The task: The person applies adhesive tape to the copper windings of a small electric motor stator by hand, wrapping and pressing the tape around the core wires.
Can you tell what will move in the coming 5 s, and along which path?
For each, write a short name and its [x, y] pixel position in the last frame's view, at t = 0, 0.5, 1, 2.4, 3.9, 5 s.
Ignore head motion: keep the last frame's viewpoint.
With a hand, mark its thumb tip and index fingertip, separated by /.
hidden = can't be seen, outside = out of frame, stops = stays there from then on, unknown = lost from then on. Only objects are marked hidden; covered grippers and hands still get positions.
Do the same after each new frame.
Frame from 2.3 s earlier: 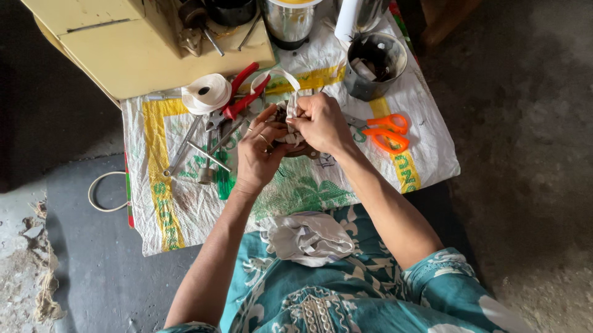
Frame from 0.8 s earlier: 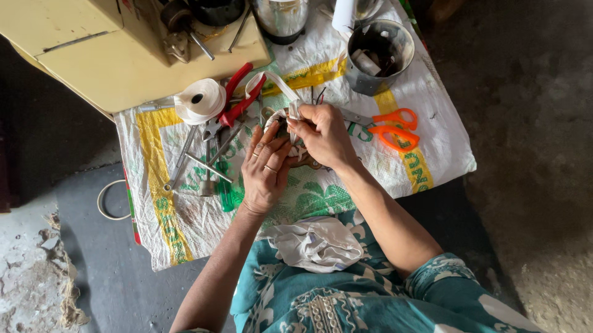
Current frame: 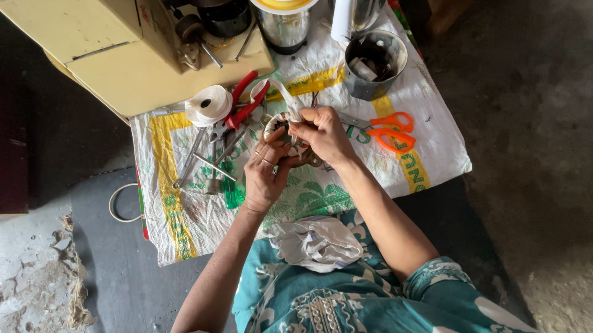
strip of white tape: [287, 96] [284, 101] [282, 104] [327, 171] [324, 178] [306, 188]
left hand: [292, 159]/[286, 146] [289, 144]/[286, 136] [295, 146]/[295, 140] [283, 165]/[287, 159] [288, 162]/[280, 144] [282, 163]/[282, 149]
right hand: [291, 127]/[294, 134] [287, 138]/[290, 134] [282, 126]/[281, 124] [360, 171]/[362, 162] [292, 149]/[289, 148] [293, 165]/[289, 164]

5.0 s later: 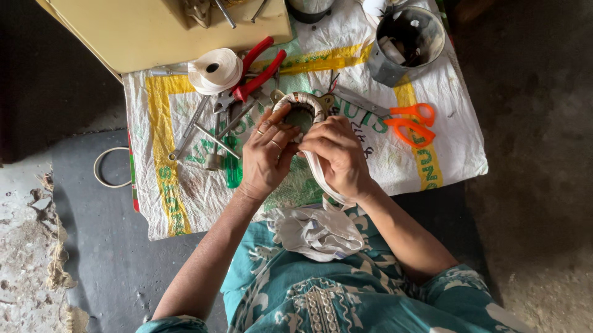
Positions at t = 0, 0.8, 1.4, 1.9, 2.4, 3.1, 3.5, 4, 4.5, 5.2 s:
strip of white tape: [319, 174] [313, 184] [304, 181] [304, 182] [306, 180] [318, 184] [348, 181] [350, 183] [349, 183] [345, 177]
left hand: [294, 143]/[297, 128] [293, 144]/[298, 136] [292, 144]/[298, 139] [294, 149]/[299, 141] [299, 149]/[303, 141] [306, 147]/[307, 144] [307, 157]/[306, 149] [307, 140]/[309, 133] [312, 132]/[303, 128] [275, 138]/[256, 125]
right hand: [307, 147]/[303, 146] [301, 160]/[303, 153] [324, 154]/[320, 139] [313, 140]/[311, 139] [309, 131]/[311, 130] [306, 149]/[312, 146] [313, 148]/[317, 147] [312, 142]/[314, 139] [311, 142]/[311, 137] [311, 140]/[319, 142]

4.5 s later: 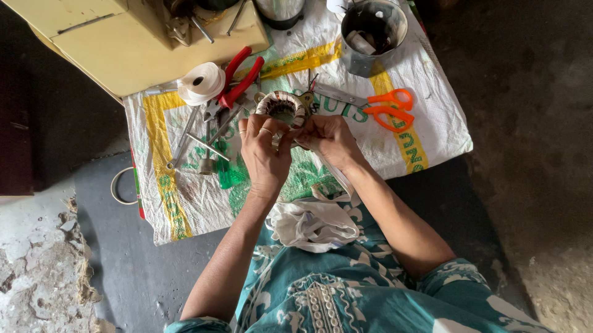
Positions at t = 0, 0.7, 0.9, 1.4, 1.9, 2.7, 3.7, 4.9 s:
left hand: [294, 131]/[284, 128] [260, 141]/[241, 131] [281, 153]/[268, 133] [307, 170]/[274, 138] [302, 170]/[276, 139] [324, 165]/[300, 127] [289, 133]/[282, 130] [291, 136]/[287, 122]

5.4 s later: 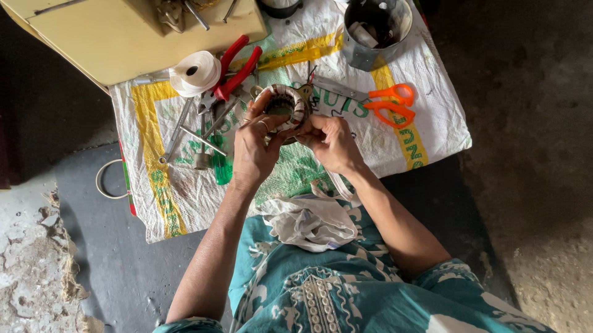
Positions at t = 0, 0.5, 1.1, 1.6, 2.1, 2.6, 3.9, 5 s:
strip of white tape: [340, 185] [351, 185] [335, 120] [324, 145] [323, 147] [322, 147] [319, 149] [317, 148]
right hand: [302, 139]/[299, 135] [313, 152]/[324, 152] [365, 120]/[358, 128] [363, 161]/[357, 159] [346, 118]/[354, 110] [339, 137]/[336, 138] [330, 136]/[330, 136] [328, 134]/[335, 136]

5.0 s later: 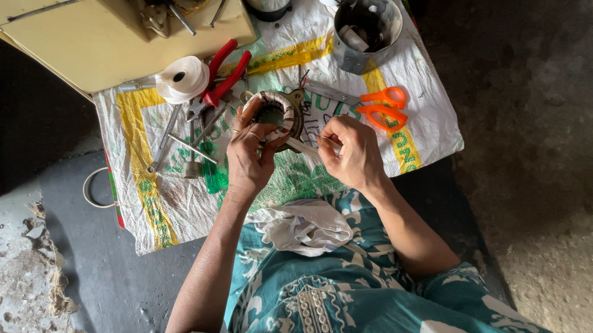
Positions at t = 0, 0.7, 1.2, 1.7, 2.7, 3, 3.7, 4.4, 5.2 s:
right hand: [320, 138]/[327, 139] [319, 137]/[326, 138] [319, 134]/[325, 135] [312, 136]/[316, 135] [286, 116]/[281, 107] [282, 119]/[274, 111] [278, 113]/[264, 119] [264, 118]/[261, 117] [251, 106]/[251, 106]

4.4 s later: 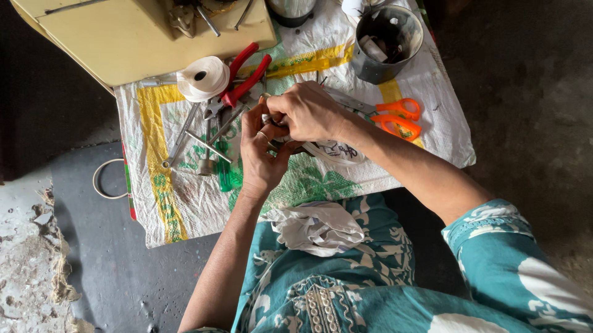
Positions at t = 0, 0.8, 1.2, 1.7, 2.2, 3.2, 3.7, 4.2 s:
strip of white tape: [326, 157] [322, 159] [323, 160] [322, 158] [321, 160] [310, 134] [316, 145] [317, 143]
right hand: [283, 118]/[281, 117] [273, 106]/[273, 106] [287, 115]/[286, 105] [294, 119]/[282, 115] [281, 114]/[276, 119] [321, 150]/[324, 142] [320, 163]/[338, 155] [328, 148]/[333, 147]

